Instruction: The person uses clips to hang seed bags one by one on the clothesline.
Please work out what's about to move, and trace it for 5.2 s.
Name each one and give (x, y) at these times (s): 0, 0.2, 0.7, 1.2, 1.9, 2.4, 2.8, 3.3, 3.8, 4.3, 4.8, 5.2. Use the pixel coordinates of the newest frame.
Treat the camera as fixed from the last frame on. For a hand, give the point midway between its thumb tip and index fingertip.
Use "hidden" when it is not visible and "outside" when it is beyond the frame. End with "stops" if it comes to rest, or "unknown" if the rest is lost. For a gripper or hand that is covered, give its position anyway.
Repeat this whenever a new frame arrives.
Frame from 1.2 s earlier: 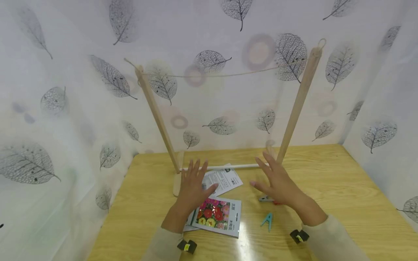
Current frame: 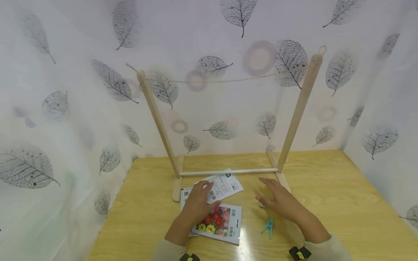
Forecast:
seed packet with colorful flower picture: (217, 221) (217, 221) (217, 221) (218, 221) (218, 220) (218, 221) (219, 221) (219, 220) (219, 220) (219, 217) (220, 214) (219, 211)
gray clothes clip: (264, 206) (264, 206) (264, 206) (265, 205) (266, 204) (266, 204) (266, 203) (266, 203) (264, 201) (262, 196) (261, 192) (261, 191)
left hand: (216, 193) (217, 196) (221, 204) (221, 209) (220, 211) (220, 211) (220, 211) (220, 210) (220, 209) (219, 206) (217, 199) (215, 195)
right hand: (258, 188) (258, 189) (262, 194) (265, 199) (266, 200) (265, 201) (265, 204) (268, 205) (267, 204) (266, 199) (265, 194) (264, 193)

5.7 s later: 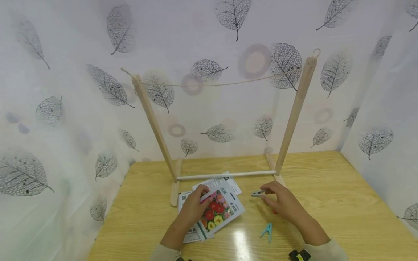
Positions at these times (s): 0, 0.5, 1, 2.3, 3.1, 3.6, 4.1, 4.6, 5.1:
seed packet with colorful flower picture: (217, 211) (216, 209) (214, 204) (211, 194) (210, 189) (210, 188) (208, 187) (207, 186) (206, 183)
gray clothes clip: (258, 194) (258, 193) (257, 190) (260, 186) (259, 184) (260, 182) (260, 180) (260, 177) (257, 176)
left hand: (211, 196) (210, 193) (207, 189) (201, 183) (198, 179) (199, 178) (196, 178) (194, 176) (193, 174)
right hand: (261, 195) (261, 192) (262, 190) (263, 186) (262, 183) (262, 181) (263, 179) (263, 176) (261, 175)

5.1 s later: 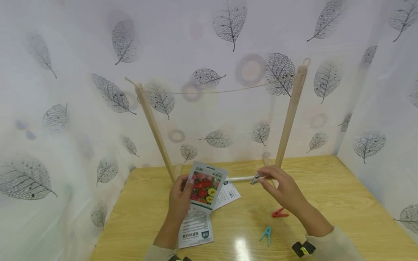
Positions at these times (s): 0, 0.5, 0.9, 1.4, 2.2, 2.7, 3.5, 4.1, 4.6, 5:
seed packet with colorful flower picture: (206, 187) (205, 186) (205, 186) (204, 185) (203, 184) (201, 183) (200, 179) (199, 177) (198, 174) (197, 172)
gray clothes clip: (255, 179) (252, 176) (250, 174) (248, 171) (246, 167) (246, 165) (246, 161) (244, 159) (242, 157) (240, 155)
left hand: (192, 179) (192, 178) (192, 178) (191, 177) (189, 176) (188, 175) (187, 172) (185, 169) stops
right hand: (259, 178) (256, 176) (253, 174) (252, 170) (251, 165) (252, 163) (250, 160) (248, 158) (247, 155) (246, 152)

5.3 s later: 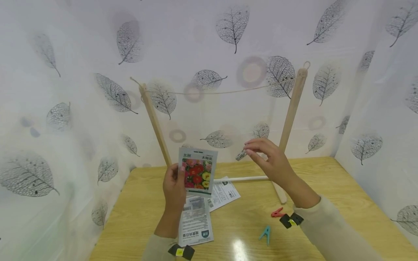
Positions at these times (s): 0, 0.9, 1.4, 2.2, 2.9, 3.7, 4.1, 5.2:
seed packet with colorful flower picture: (197, 172) (196, 171) (195, 170) (194, 166) (191, 163) (186, 158) (184, 155) (177, 147)
gray clothes clip: (241, 155) (239, 151) (237, 150) (235, 146) (233, 139) (231, 131) (227, 126) (218, 109)
left hand: (183, 166) (181, 164) (180, 163) (178, 160) (176, 158) (170, 153) (169, 151) (161, 143)
right hand: (247, 152) (245, 147) (243, 146) (240, 143) (238, 136) (236, 128) (233, 123) (223, 106)

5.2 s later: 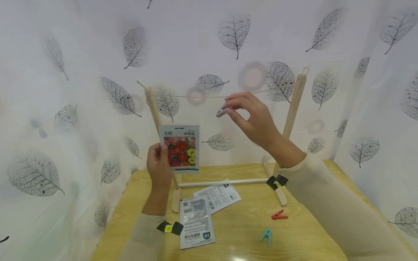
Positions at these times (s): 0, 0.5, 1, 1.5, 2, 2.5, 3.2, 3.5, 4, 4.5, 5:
seed packet with colorful flower picture: (180, 149) (181, 146) (182, 144) (182, 141) (182, 139) (182, 137) (182, 132) stops
gray clothes clip: (221, 112) (218, 107) (211, 104) (202, 97) (196, 92) (188, 90) (183, 88) (183, 91) (183, 91) (182, 97) (182, 100)
left hand: (165, 145) (165, 142) (167, 139) (167, 137) (167, 135) (167, 131) (167, 128) (168, 127) stops
right hand: (226, 109) (222, 103) (215, 99) (207, 94) (200, 88) (191, 84) (184, 80) (183, 83) (181, 82) (180, 86) (179, 92)

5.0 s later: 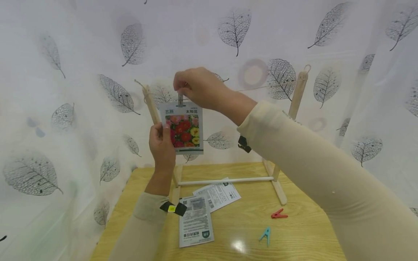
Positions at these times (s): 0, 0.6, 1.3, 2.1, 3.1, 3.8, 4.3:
gray clothes clip: (180, 99) (179, 100) (172, 100) (170, 101) (170, 97) stops
left hand: (167, 123) (167, 123) (162, 122) (160, 124) (148, 127) (150, 129) (154, 130)
right hand: (177, 90) (175, 91) (167, 91) (166, 94) (175, 93) (188, 101) (195, 106)

